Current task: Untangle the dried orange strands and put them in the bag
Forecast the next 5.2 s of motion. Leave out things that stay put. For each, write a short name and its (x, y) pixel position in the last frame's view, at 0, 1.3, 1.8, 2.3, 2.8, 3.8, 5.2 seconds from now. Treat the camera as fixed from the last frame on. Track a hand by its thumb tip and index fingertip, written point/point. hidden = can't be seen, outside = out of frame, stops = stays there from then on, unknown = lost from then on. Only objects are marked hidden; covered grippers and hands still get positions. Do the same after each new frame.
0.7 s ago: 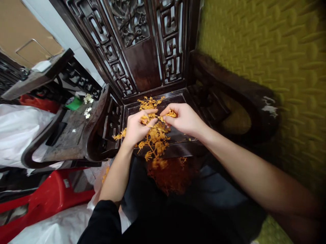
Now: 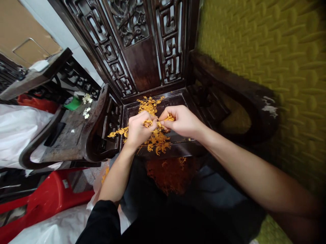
orange branched sprig: (150, 132) (155, 159) (157, 144) (153, 143) (150, 139) (156, 137) (133, 159)
handful of orange tufts: (170, 118) (186, 88) (170, 119) hidden hidden hidden hidden
left hand: (156, 120)/(149, 128) (167, 146)/(152, 142) (165, 134)/(161, 125) (157, 127)/(155, 128) (155, 135)/(152, 137) (160, 119)/(159, 118) (151, 141)/(151, 143)
right hand: (162, 122)/(162, 122) (183, 86)/(184, 95) (160, 120)/(160, 120) (167, 109)/(171, 113) (170, 126)/(172, 123) (151, 110)/(150, 111) (146, 119)/(154, 120)

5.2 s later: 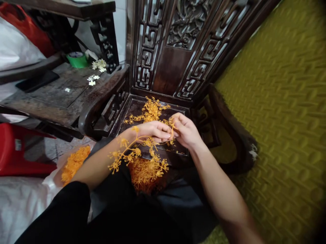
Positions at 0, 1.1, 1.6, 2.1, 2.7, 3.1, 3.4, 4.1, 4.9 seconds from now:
orange branched sprig: (143, 148) (163, 123) (169, 124) (178, 108) (181, 119) (169, 133) (168, 136) (163, 144) (177, 125)
handful of orange tufts: hidden (194, 122) (190, 120) (214, 113) (205, 115) (200, 117) (194, 120) (178, 127) (192, 120)
left hand: (174, 139)/(170, 141) (160, 122)/(159, 111) (168, 123)/(164, 122) (168, 111)/(164, 112) (176, 117)/(169, 126) (169, 120)/(160, 131) (169, 126)/(156, 134) (171, 142)/(157, 149) (186, 128)/(175, 140)
right hand: (175, 118)/(174, 121) (196, 110)/(194, 110) (179, 113)/(177, 120) (210, 107)/(207, 104) (203, 102)/(187, 113) (204, 104)/(201, 104) (184, 112)/(172, 122) (169, 125)/(167, 128) (201, 102)/(188, 114)

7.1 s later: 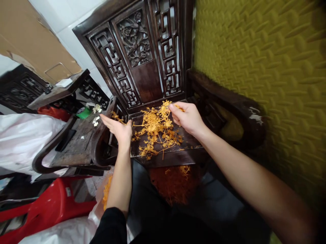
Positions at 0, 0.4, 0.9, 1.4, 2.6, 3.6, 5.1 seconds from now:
orange branched sprig: (162, 125) (162, 134) (160, 145) (159, 137) (147, 122) (149, 153) (147, 158)
handful of orange tufts: (180, 110) (173, 116) (181, 117) hidden (164, 120) (168, 131) (197, 93)
right hand: (169, 103)/(172, 113) (161, 114)/(165, 121) (177, 99)/(174, 102) (159, 114)/(160, 121) (152, 121)/(155, 125) (160, 137)/(159, 135) (190, 91)/(187, 96)

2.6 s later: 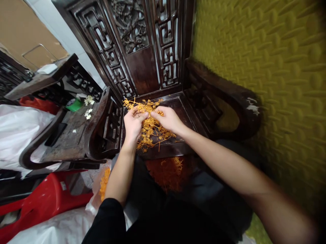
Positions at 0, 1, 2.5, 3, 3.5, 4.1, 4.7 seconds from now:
orange branched sprig: (144, 114) (145, 146) (144, 152) (132, 173) (124, 177) (122, 180) (127, 174)
handful of orange tufts: (160, 113) (165, 124) (196, 83) (174, 108) (168, 127) (160, 128) (154, 129)
left hand: (151, 113)/(143, 107) (164, 143)/(158, 148) (153, 127)/(152, 135) (128, 172)/(128, 169) (115, 176)/(112, 175) (109, 177)/(109, 173) (123, 152)/(118, 152)
right hand: (149, 113)/(152, 117) (157, 129)/(156, 128) (188, 81)/(184, 86) (165, 104)/(167, 106) (159, 125)/(155, 122) (152, 141)/(152, 139) (153, 133)/(153, 131)

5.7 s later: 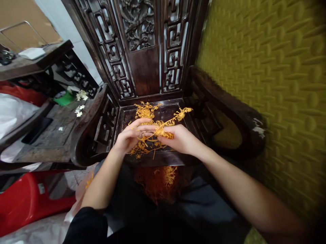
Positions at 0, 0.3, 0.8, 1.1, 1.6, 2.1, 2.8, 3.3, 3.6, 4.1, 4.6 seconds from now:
orange branched sprig: (160, 129) (160, 143) (163, 134) (157, 131) (157, 134) (137, 128) (155, 131) (156, 145) (163, 153) (160, 178) (153, 184)
handful of orange tufts: (167, 135) (168, 145) (171, 138) (181, 125) (166, 132) (170, 130) (172, 128) (184, 120) (185, 117) (178, 128) (172, 139)
left hand: (139, 133)/(152, 121) (146, 133)/(156, 133) (163, 140)/(167, 137) (147, 123)/(150, 121) (157, 127)/(155, 128) (140, 119)/(136, 124) (157, 126)/(157, 138) (153, 128)/(159, 131) (154, 130)/(149, 144) (155, 139)/(145, 151) (163, 152)/(150, 161)
right hand: (159, 138)/(158, 140) (164, 150)/(169, 151) (164, 143)/(166, 143) (168, 126)/(168, 126) (157, 133)/(158, 131) (166, 127)/(166, 129) (159, 127)/(161, 129) (170, 119)/(168, 113) (177, 111)/(181, 116) (165, 125)/(166, 125) (158, 146)/(160, 140)

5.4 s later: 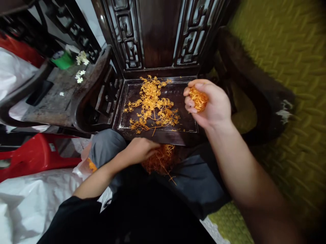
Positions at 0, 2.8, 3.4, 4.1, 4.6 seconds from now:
orange branched sprig: (164, 114) (180, 40) (213, 23) (155, 81) (157, 84)
right hand: (195, 81)/(188, 87) (186, 32)/(187, 37) outside (163, 77)/(167, 71) unknown

